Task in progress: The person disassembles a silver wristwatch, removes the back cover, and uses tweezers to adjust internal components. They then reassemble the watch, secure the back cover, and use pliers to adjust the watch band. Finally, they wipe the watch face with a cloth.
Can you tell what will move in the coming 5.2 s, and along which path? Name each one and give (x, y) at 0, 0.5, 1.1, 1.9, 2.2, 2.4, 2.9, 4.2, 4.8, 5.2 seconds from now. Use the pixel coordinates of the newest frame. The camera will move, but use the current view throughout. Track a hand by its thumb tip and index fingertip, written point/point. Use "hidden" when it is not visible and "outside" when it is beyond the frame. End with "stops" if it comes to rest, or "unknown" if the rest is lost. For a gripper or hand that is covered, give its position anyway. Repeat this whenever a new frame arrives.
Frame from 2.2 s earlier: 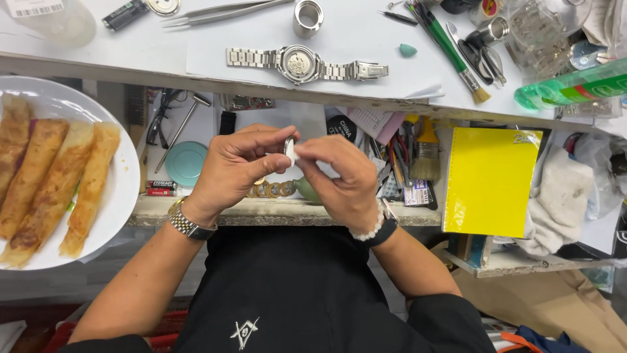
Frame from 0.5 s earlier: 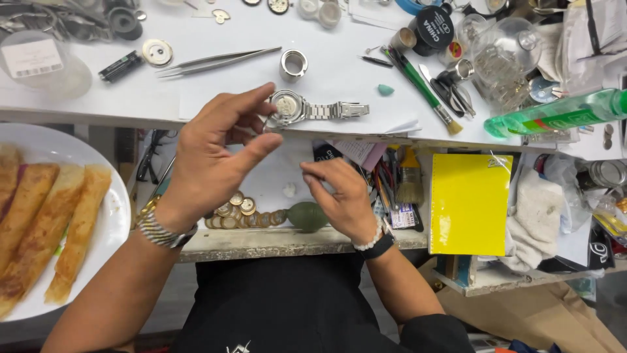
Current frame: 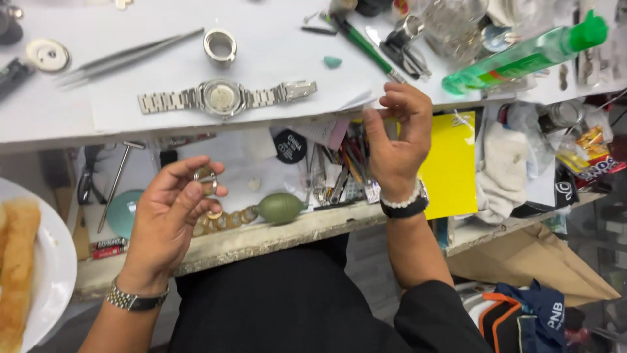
round watch back cover: (205, 181) (188, 178) (244, 188) (225, 182) (221, 158) (219, 141) (211, 95) (212, 96) (212, 97) (216, 102)
green rubber air blower: (280, 208) (280, 208) (301, 177) (309, 171) (268, 216) (264, 214) (273, 210) stops
left hand: (200, 186)/(207, 161) (178, 180)/(187, 158) (229, 187)/(252, 165) (248, 195)/(233, 164) (231, 112)/(221, 93) (233, 108)/(223, 83) (233, 126)/(196, 59) (187, 105)/(202, 69) (189, 107)/(198, 80) (193, 109)/(202, 86)
right hand: (373, 107)/(388, 98) (279, 206)/(276, 174) (358, 171)/(292, 163) (353, 144)/(302, 155) (246, 229)/(267, 210) (244, 229)/(266, 211) (244, 169)/(252, 155) (194, 111)/(221, 79) (210, 104)/(219, 76) (204, 146)/(212, 81)

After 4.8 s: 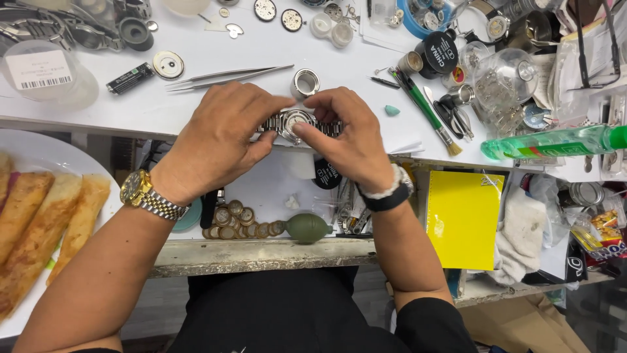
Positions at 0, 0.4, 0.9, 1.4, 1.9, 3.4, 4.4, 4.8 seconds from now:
silver wristwatch with metal bracelet: (296, 125) (297, 127) (289, 192) (256, 174) (250, 168) (199, 172) (263, 226) (244, 220)
steel tweezers: (229, 76) (229, 76) (229, 76) (229, 76) (229, 76) (229, 76) (214, 81) (242, 21)
left hand: (273, 127)/(292, 109) (274, 129)/(291, 113) (250, 189)/(251, 168) (184, 134)/(192, 130) (169, 128)/(176, 121) (80, 135)/(94, 122) (279, 213)/(288, 208) (253, 205)/(262, 196)
right hand: (294, 130)/(306, 108) (279, 164)/(299, 110) (297, 207)/(299, 195) (301, 202)/(306, 183) (285, 204)/(306, 198) (309, 225)/(326, 209) (234, 74)/(239, 71) (266, 22)/(280, 30)

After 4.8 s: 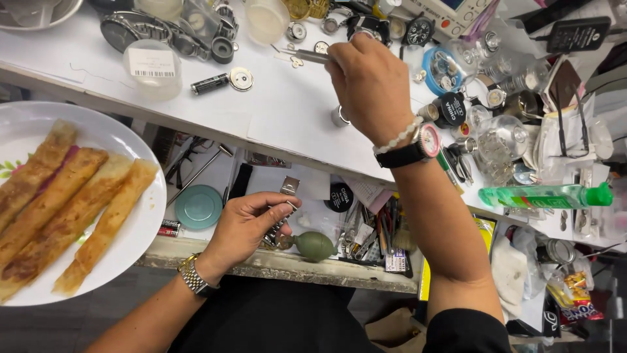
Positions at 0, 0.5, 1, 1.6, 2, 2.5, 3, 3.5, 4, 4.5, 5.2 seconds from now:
silver wristwatch with metal bracelet: (277, 222) (270, 211) (291, 216) (292, 222) (292, 221) (295, 221) (297, 223) (313, 224) (317, 227) (323, 222) (321, 221)
steel tweezers: (315, 57) (351, 105) (357, 223) (351, 224) (350, 223) (349, 222) (402, 150) stops
tiny metal spring bar pin: (274, 47) (310, 93) (319, 206) (315, 209) (314, 209) (314, 207) hidden hidden hidden hidden hidden
left hand: (290, 208)/(297, 202) (282, 202)/(288, 190) (303, 190)/(309, 180) (307, 199)/(312, 189) (306, 201)/(312, 190) (312, 206)/(317, 194) (315, 196)/(321, 186) (329, 202)/(337, 197) (342, 219)/(341, 204) stops
right hand: (332, 61)/(342, 69) (364, 109)/(368, 108) (367, 225)/(360, 218) (363, 226)/(356, 222) (362, 225)/(355, 222) (361, 223)/(354, 221) (415, 156)/(417, 152) (347, 193)/(345, 169) (343, 225)/(352, 199) (340, 224)/(347, 201) (339, 224)/(344, 200)

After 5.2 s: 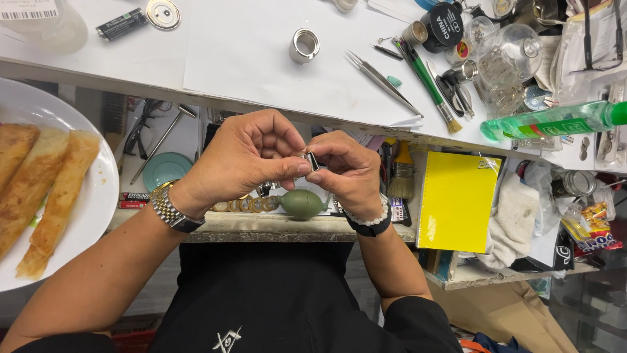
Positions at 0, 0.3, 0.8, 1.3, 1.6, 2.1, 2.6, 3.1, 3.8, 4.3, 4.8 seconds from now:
silver wristwatch with metal bracelet: (284, 175) (284, 176) (293, 167) (300, 172) (300, 170) (297, 173) (297, 171) (290, 164) (263, 162) (252, 154) (243, 151)
pink and white receipt pad: (362, 143) (362, 143) (362, 143) (362, 143) (362, 143) (362, 143) (362, 143) (362, 143) (362, 143) (362, 146) (360, 157)
left hand: (309, 172)/(304, 148) (307, 174)/(304, 150) (309, 176)/(321, 142) (298, 150)/(299, 161) (296, 148)/(299, 153) (294, 153)/(298, 156) (295, 151)/(298, 156) (302, 154)/(302, 133) (243, 131)/(257, 137) (241, 122)/(259, 124) (234, 124)/(275, 134)
right hand: (308, 176)/(313, 148) (307, 177)/(311, 150) (309, 165)/(318, 147) (297, 171)/(302, 146) (300, 160)/(302, 140) (296, 161)/(300, 143) (296, 160)/(300, 144) (307, 161)/(311, 137) (356, 165)/(368, 169) (377, 171)/(384, 177) (373, 234)/(369, 237)

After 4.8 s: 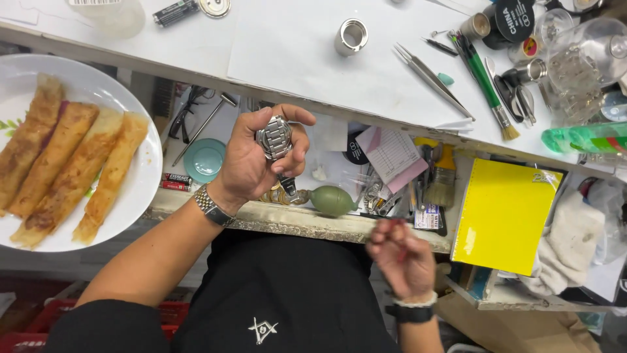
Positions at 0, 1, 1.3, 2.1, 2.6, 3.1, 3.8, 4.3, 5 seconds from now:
silver wristwatch with metal bracelet: (276, 139) (302, 149) (305, 149) (304, 150) (295, 144) (300, 149) (305, 190) (311, 220) (310, 180)
red-handled pliers: (397, 238) (335, 191) (337, 188) (334, 191) (335, 188) (334, 185) (334, 227) (331, 257) (349, 218)
left hand: (269, 111)/(310, 124) (301, 139)/(335, 136) (307, 140)/(340, 137) (306, 143)/(333, 153) (289, 119)/(326, 140) (300, 126)/(331, 148) (346, 219)/(335, 191) (352, 248)/(331, 226) (314, 154)/(345, 167)
right hand: (402, 237)/(398, 240) (326, 261)/(345, 219) (330, 258)/(347, 218) (328, 253)/(339, 218) (324, 251)/(347, 204) (325, 251)/(349, 205) (326, 285)/(344, 240) (324, 313)/(324, 272) (334, 278)/(356, 228)

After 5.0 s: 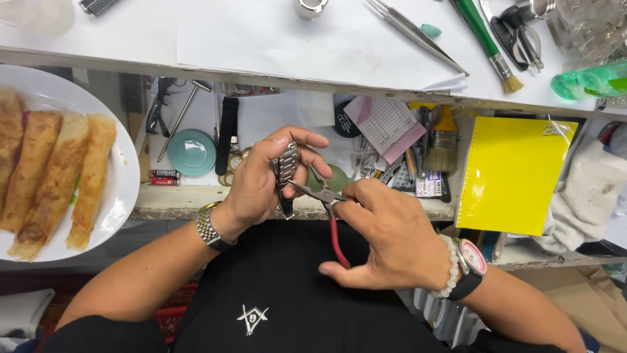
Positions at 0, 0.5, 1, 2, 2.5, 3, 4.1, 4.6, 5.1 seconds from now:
silver wristwatch with metal bracelet: (285, 167) (287, 170) (289, 179) (296, 206) (299, 208) (297, 208) (327, 139) (325, 151) (327, 141)
red-handled pliers: (331, 202) (325, 200) (328, 201) (324, 248) (323, 249) (321, 248) hidden hidden hidden
left hand: (284, 138)/(323, 147) (291, 146)/(324, 156) (301, 152)/(329, 157) (339, 219)/(316, 214) (339, 228)/(316, 215) (337, 227)/(313, 216) (338, 165)/(330, 111) (337, 178)/(330, 126) (331, 157)/(331, 120)
right hand: (320, 267)/(339, 213) (320, 261)/(337, 211) (322, 271)/(342, 218) (319, 299)/(324, 260) (317, 298)/(322, 261) (314, 299)/(319, 261) (372, 154)/(373, 141) (348, 156)/(357, 144) (330, 150)/(335, 132)

